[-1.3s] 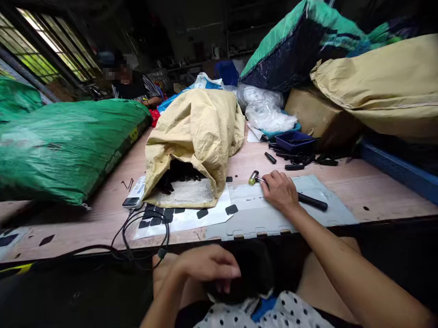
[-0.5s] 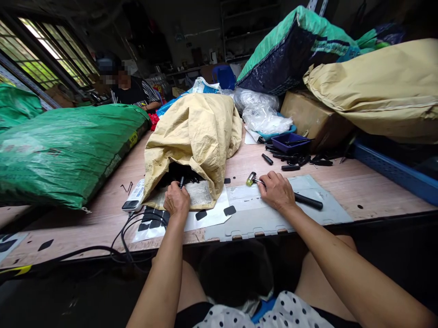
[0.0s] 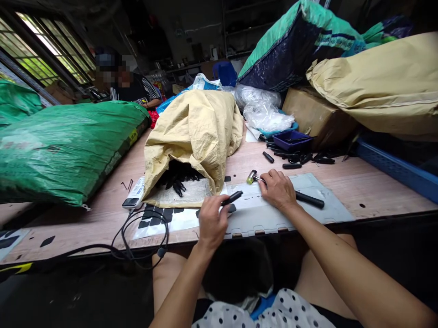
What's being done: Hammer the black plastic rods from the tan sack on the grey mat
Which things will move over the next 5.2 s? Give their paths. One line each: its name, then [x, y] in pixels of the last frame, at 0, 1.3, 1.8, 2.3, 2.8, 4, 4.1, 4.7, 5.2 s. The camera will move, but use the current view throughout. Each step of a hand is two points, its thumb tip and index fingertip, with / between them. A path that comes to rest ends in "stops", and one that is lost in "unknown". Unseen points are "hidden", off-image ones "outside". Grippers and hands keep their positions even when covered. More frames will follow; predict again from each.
small hammer with yellow face and black grip: [284, 190] [278, 204] [283, 208] [286, 189] stops
black plastic rod: [231, 199] [242, 194] [242, 194] [242, 194] [243, 193] hidden hidden hidden hidden
black plastic rod: hidden hidden hidden hidden hidden hidden hidden [175, 188] [242, 201]
left hand: [226, 204]/[229, 198] [242, 197]/[242, 193] [242, 197]/[243, 193] [242, 197]/[242, 194] [242, 193]/[244, 195] [263, 267]/[262, 269] [266, 281]/[262, 284] [180, 189]/[175, 192] [243, 205]/[242, 200]
right hand: [260, 181]/[262, 179] [256, 192]/[248, 186] [263, 195]/[255, 188] [264, 181]/[260, 177] stops

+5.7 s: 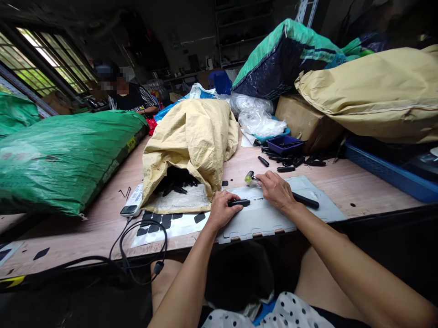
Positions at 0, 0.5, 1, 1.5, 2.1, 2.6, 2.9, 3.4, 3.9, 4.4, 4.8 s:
small hammer with yellow face and black grip: [281, 190] [276, 212] [283, 215] [284, 190] stops
black plastic rod: [239, 202] [239, 202] [239, 202] [239, 202] [240, 201] [263, 298] hidden hidden hidden hidden hidden
black plastic rod: hidden hidden hidden hidden hidden hidden hidden hidden [178, 189] [237, 200] [241, 198]
left hand: [241, 206]/[241, 200] [242, 206]/[240, 201] [242, 206]/[240, 201] [240, 206]/[239, 201] [240, 200]/[240, 200] [268, 307]/[267, 301] unknown
right hand: [261, 182]/[256, 178] [254, 200]/[243, 192] [261, 201]/[250, 194] [262, 182]/[257, 178] stops

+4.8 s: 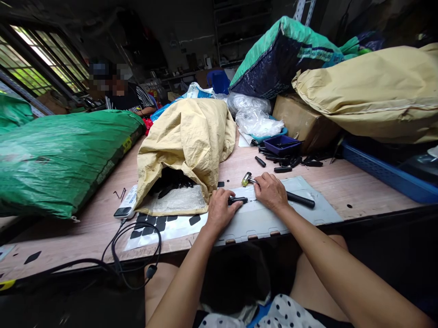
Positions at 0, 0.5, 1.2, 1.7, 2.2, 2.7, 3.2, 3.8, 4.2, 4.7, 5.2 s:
small hammer with yellow face and black grip: [276, 191] [277, 192] [270, 211] [278, 206] [279, 191] stops
black plastic rod: [237, 200] [237, 198] [236, 199] [236, 198] [236, 199] [266, 298] hidden hidden hidden hidden hidden
black plastic rod: hidden hidden hidden hidden hidden hidden hidden hidden [175, 192] [242, 202] [237, 201]
left hand: [240, 203]/[235, 198] [238, 202]/[237, 197] [238, 202]/[237, 198] [237, 202]/[236, 198] [236, 203]/[236, 198] [261, 307]/[266, 295] [252, 274]/[252, 269] [172, 191]/[166, 187] [178, 193]/[174, 193] [246, 205]/[244, 200] [239, 203]/[237, 199]
right hand: [256, 184]/[255, 181] [256, 184]/[254, 180] [248, 198]/[240, 192] [256, 193]/[248, 187] [258, 183]/[254, 179] stops

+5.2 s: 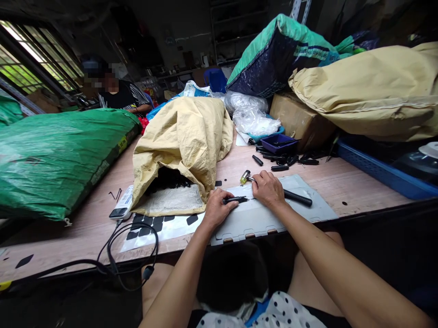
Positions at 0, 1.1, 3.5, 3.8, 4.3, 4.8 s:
small hammer with yellow face and black grip: [274, 190] [268, 214] [274, 190] stops
left hand: [236, 202]/[235, 198] [237, 203]/[236, 201] [253, 276]/[249, 275] [205, 203]/[205, 210] [194, 183]/[189, 183] [196, 179]/[192, 181]
right hand: [254, 182]/[253, 179] [245, 200]/[237, 196] [253, 183]/[252, 181] stops

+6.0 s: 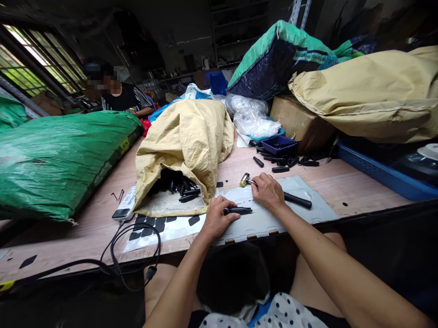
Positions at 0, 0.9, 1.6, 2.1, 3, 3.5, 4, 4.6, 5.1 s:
small hammer with yellow face and black grip: [274, 192] [271, 216] [277, 219] [276, 193] stops
black plastic rod: [237, 210] [237, 205] [238, 206] [237, 206] [255, 291] hidden hidden hidden hidden
black plastic rod: [189, 198] [189, 198] [189, 198] [189, 198] [189, 198] [189, 198] [189, 198] [189, 196] [231, 203]
left hand: [239, 214]/[238, 207] [238, 210]/[235, 205] [238, 209]/[235, 205] [237, 209]/[233, 204] [252, 299]/[251, 284] unknown
right hand: [254, 184]/[253, 182] [249, 201]/[241, 196] [252, 203]/[244, 198] [254, 185]/[250, 181] stops

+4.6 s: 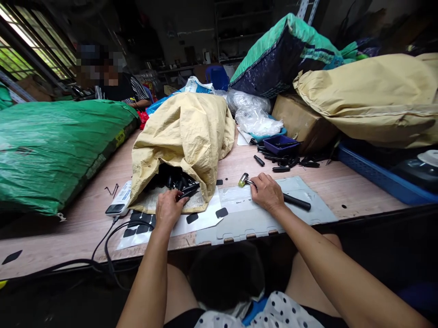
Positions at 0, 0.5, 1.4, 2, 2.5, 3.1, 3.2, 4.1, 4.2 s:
small hammer with yellow face and black grip: [274, 193] [274, 192] [270, 201] [274, 204] [277, 190] [274, 190] stops
black plastic rod: [188, 193] [231, 201] [237, 197] [237, 197] [237, 197] [237, 195] [236, 194] [232, 195] [234, 200]
left hand: [186, 196]/[183, 196] [226, 205]/[225, 202] [236, 201]/[233, 197] [236, 201]/[234, 196] [236, 201]/[233, 196] [235, 197]/[235, 198] [233, 194]/[234, 198] [226, 189]/[226, 204] [228, 195]/[229, 212]
right hand: [253, 185]/[251, 182] [253, 185]/[251, 182] [248, 189]/[239, 182] [249, 191]/[241, 185] [254, 181]/[249, 177] stops

